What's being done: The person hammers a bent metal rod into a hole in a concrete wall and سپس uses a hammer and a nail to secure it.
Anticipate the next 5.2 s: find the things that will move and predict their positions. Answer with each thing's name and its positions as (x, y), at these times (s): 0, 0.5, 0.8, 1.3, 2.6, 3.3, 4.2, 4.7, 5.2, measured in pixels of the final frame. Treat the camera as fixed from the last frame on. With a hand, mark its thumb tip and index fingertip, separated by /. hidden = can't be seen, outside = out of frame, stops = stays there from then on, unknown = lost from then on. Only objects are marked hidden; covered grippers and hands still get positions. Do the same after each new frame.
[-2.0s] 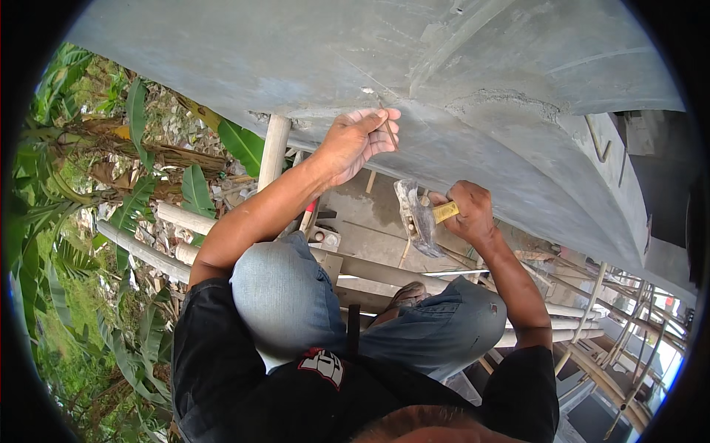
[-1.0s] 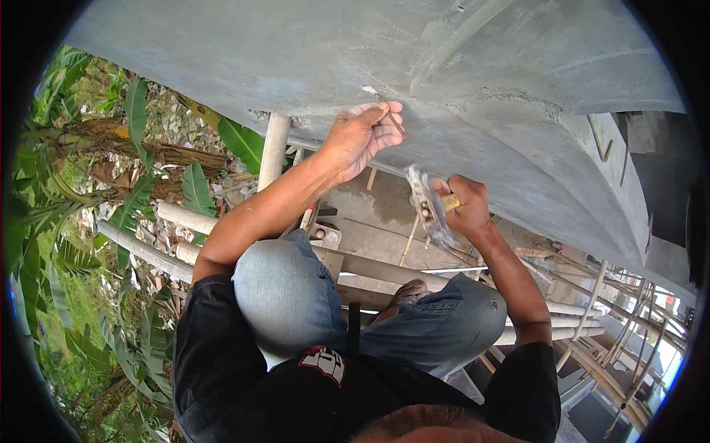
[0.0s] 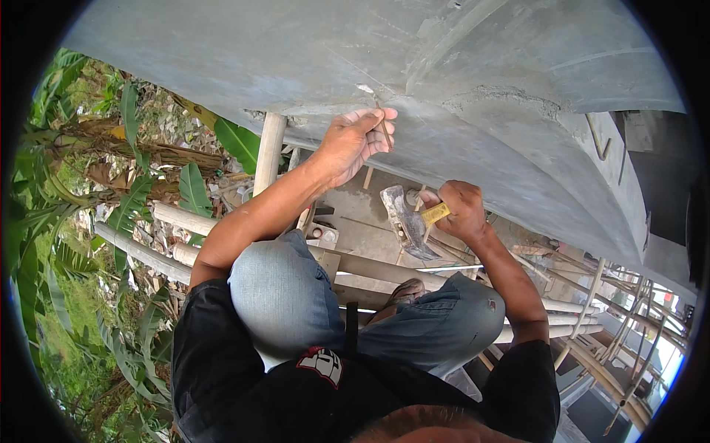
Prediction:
claw hammer with yellow handle: (428, 217) (430, 203) (437, 236) (439, 221) (419, 188) (425, 187) (437, 202) (465, 171) (406, 91)
long metal nail: (384, 126) (386, 124) (388, 124) (388, 123) (381, 122) (379, 119) (352, 102) (336, 90) (341, 83)
left hand: (381, 112)/(395, 116) (381, 111)/(397, 115) (381, 109)/(396, 113) (380, 106)/(396, 110) (377, 108)/(392, 111) (374, 103)/(389, 106) (361, 100)/(369, 99) (352, 94)/(357, 88) (352, 89)/(355, 84)
right hand: (423, 198)/(447, 205) (429, 192)/(447, 198) (427, 192)/(445, 200) (432, 183)/(450, 198) (426, 184)/(441, 192) (427, 181)/(443, 191) (431, 190)/(451, 200) (446, 189)/(457, 186) (426, 131)/(450, 131)

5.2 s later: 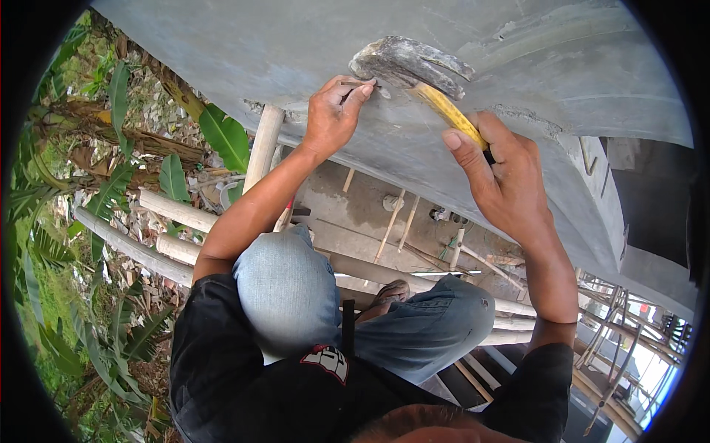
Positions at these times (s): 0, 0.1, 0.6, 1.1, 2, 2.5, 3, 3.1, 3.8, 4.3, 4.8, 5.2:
claw hammer with yellow handle: (435, 100) (431, 100) (407, 93) (444, 102) (408, 186) (414, 188) (416, 198) (411, 191) (420, 216) (411, 233) (414, 231) (420, 213)
long metal nail: (357, 83) (356, 84) (361, 91) (366, 99) (379, 126) (385, 124) (384, 124) (385, 124) (383, 134) (384, 138) (386, 136) (390, 134)
left hand: (367, 90)/(369, 86) (367, 91)/(370, 86) (367, 92)/(371, 85) (365, 104)/(377, 93) (358, 124)/(393, 113) (359, 125)/(397, 111) (357, 120)/(396, 105) (357, 122)/(395, 107) (361, 130)/(396, 119) (367, 129)/(397, 119) stops
right hand: (451, 138)/(467, 140) (440, 130)/(463, 132) (421, 118)/(455, 119) (428, 123)/(465, 129) (416, 188)/(438, 192) (422, 183)/(443, 190) (424, 180)/(440, 183) (421, 180)/(438, 184) (423, 195)/(445, 202) (419, 190)/(438, 196) (419, 189)/(440, 196) (427, 184)/(444, 193)

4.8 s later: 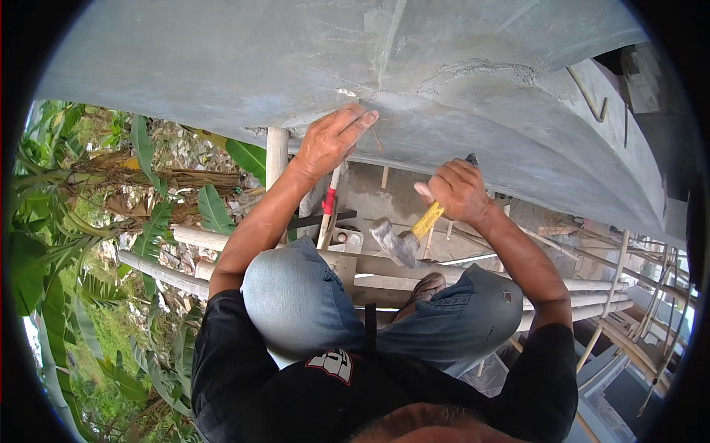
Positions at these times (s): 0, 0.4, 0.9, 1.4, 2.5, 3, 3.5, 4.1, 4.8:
claw hammer with yellow handle: (423, 225) (428, 204) (433, 215) (437, 195) (426, 160) (406, 146) (433, 186) (407, 190) (394, 175)
long metal nail: (373, 132) (376, 130) (375, 127) (384, 134) (323, 98) (299, 106) (364, 115) (351, 124) (358, 125)
left hand: (352, 130)/(376, 110) (353, 128)/(378, 109) (353, 128)/(376, 109) (359, 137)/(382, 119) (332, 100)/(334, 92) (315, 106)/(313, 97) (354, 135)/(375, 118) (342, 127)/(363, 108) (345, 126)/(367, 108)
right hand: (421, 179)/(444, 182) (430, 172)/(449, 177) (428, 178)/(446, 178) (439, 180)/(456, 185) (427, 178)/(439, 167) (419, 160)/(433, 150) (440, 194)/(454, 183) (420, 200)/(436, 184) (418, 196)/(431, 180)

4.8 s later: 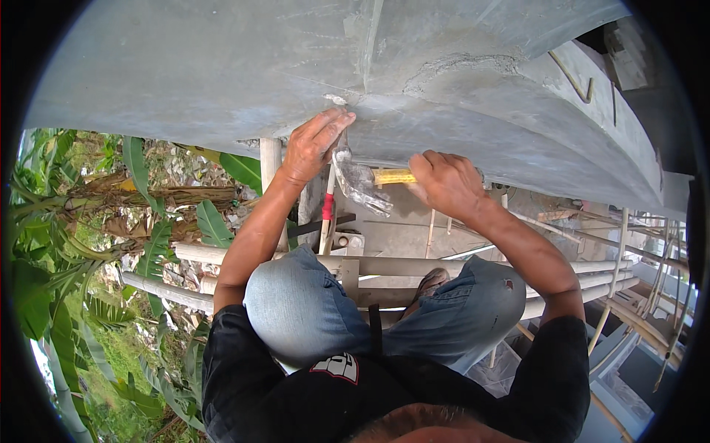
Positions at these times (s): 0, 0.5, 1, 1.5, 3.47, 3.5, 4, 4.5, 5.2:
claw hammer with yellow handle: (385, 176) (390, 179) (350, 164) (373, 118) (351, 109) (356, 111) (365, 109) (363, 114) (389, 114)
long metal nail: (345, 131) hidden hidden hidden hidden hidden hidden hidden (333, 117)
left hand: (333, 132)/(352, 113) (324, 115)/(328, 103) (328, 112)/(331, 97) (328, 114)/(337, 98) (330, 107)/(331, 98) (330, 108)/(331, 98) (333, 106)/(332, 99) (333, 111)/(339, 95) (337, 119)/(338, 110)
right hand: (411, 195)/(421, 177) (403, 191)/(419, 174) (368, 177)/(395, 157) (367, 141)/(402, 128) (368, 134)/(405, 126) (369, 135)/(405, 127) (373, 131)/(406, 118) (362, 134)/(401, 123) (393, 144)/(422, 136)

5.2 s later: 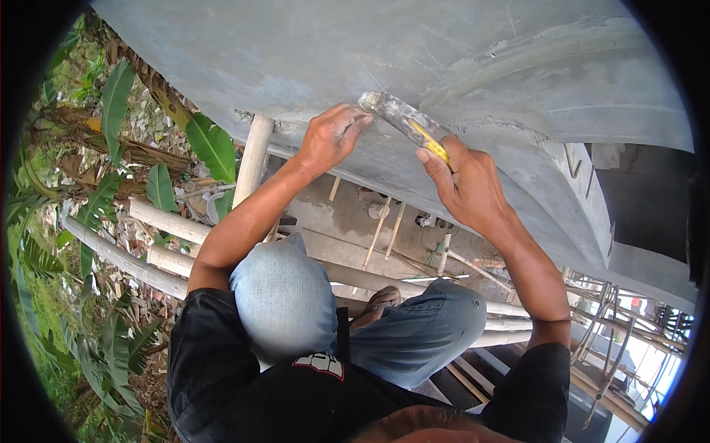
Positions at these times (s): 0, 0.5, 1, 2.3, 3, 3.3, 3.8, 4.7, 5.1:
claw hammer with yellow handle: (424, 136) (412, 196) (385, 202) (381, 206) (380, 201) (372, 202) (366, 182) (400, 210) (390, 197)
long metal nail: (357, 119) (349, 121) (356, 127) (352, 127) (331, 122) (335, 124) (342, 128) (354, 136) (368, 134)
left hand: (360, 122)/(365, 115) (357, 120)/(363, 111) (347, 130)/(365, 119) (343, 125)/(364, 115) (335, 114)/(351, 109) (339, 113)/(357, 106) (348, 104)/(360, 99) (340, 140)/(367, 123) (347, 139)/(377, 128)
right hand: (421, 162)/(443, 164) (412, 207)/(431, 200) (387, 220)/(418, 202) (382, 217)/(413, 198) (383, 216)/(410, 198) (378, 219)/(407, 195) (373, 200)/(403, 187) (401, 225)/(426, 211) (393, 220)/(423, 205)

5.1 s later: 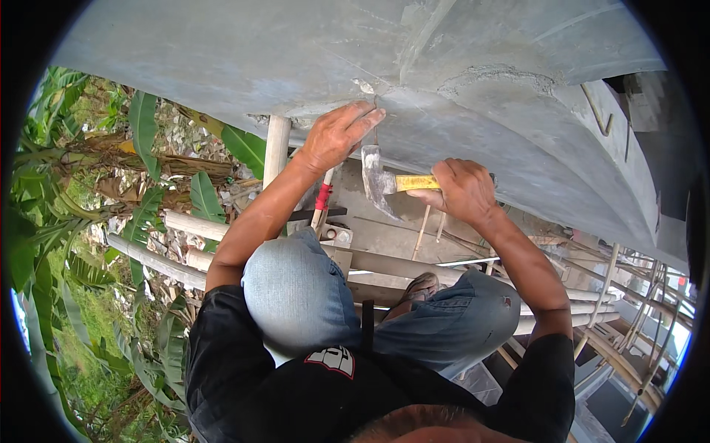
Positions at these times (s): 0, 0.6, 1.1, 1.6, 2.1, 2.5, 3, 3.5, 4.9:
claw hammer with yellow handle: (407, 183) (415, 233) (424, 223) (438, 204) (427, 228) (417, 173) (431, 183) (421, 203) (403, 204)
long metal nail: (375, 119) (379, 123) (382, 120) (389, 132) (382, 119) (378, 111) (357, 115) (382, 122) (370, 118)
left hand: (356, 128)/(382, 111) (359, 128)/(388, 112) (361, 127)/(389, 109) (371, 137)/(394, 123) (370, 131)/(390, 116) (358, 126)/(384, 106) (364, 112)/(372, 100) (363, 129)/(390, 114) (354, 123)/(376, 107)
right hand: (412, 208)/(444, 188) (416, 227)/(445, 203) (420, 212)/(451, 194) (435, 217)/(459, 199) (426, 230)/(451, 206) (419, 207)/(447, 189) (425, 199)/(450, 182) (424, 216)/(448, 196) (406, 218)/(437, 193)

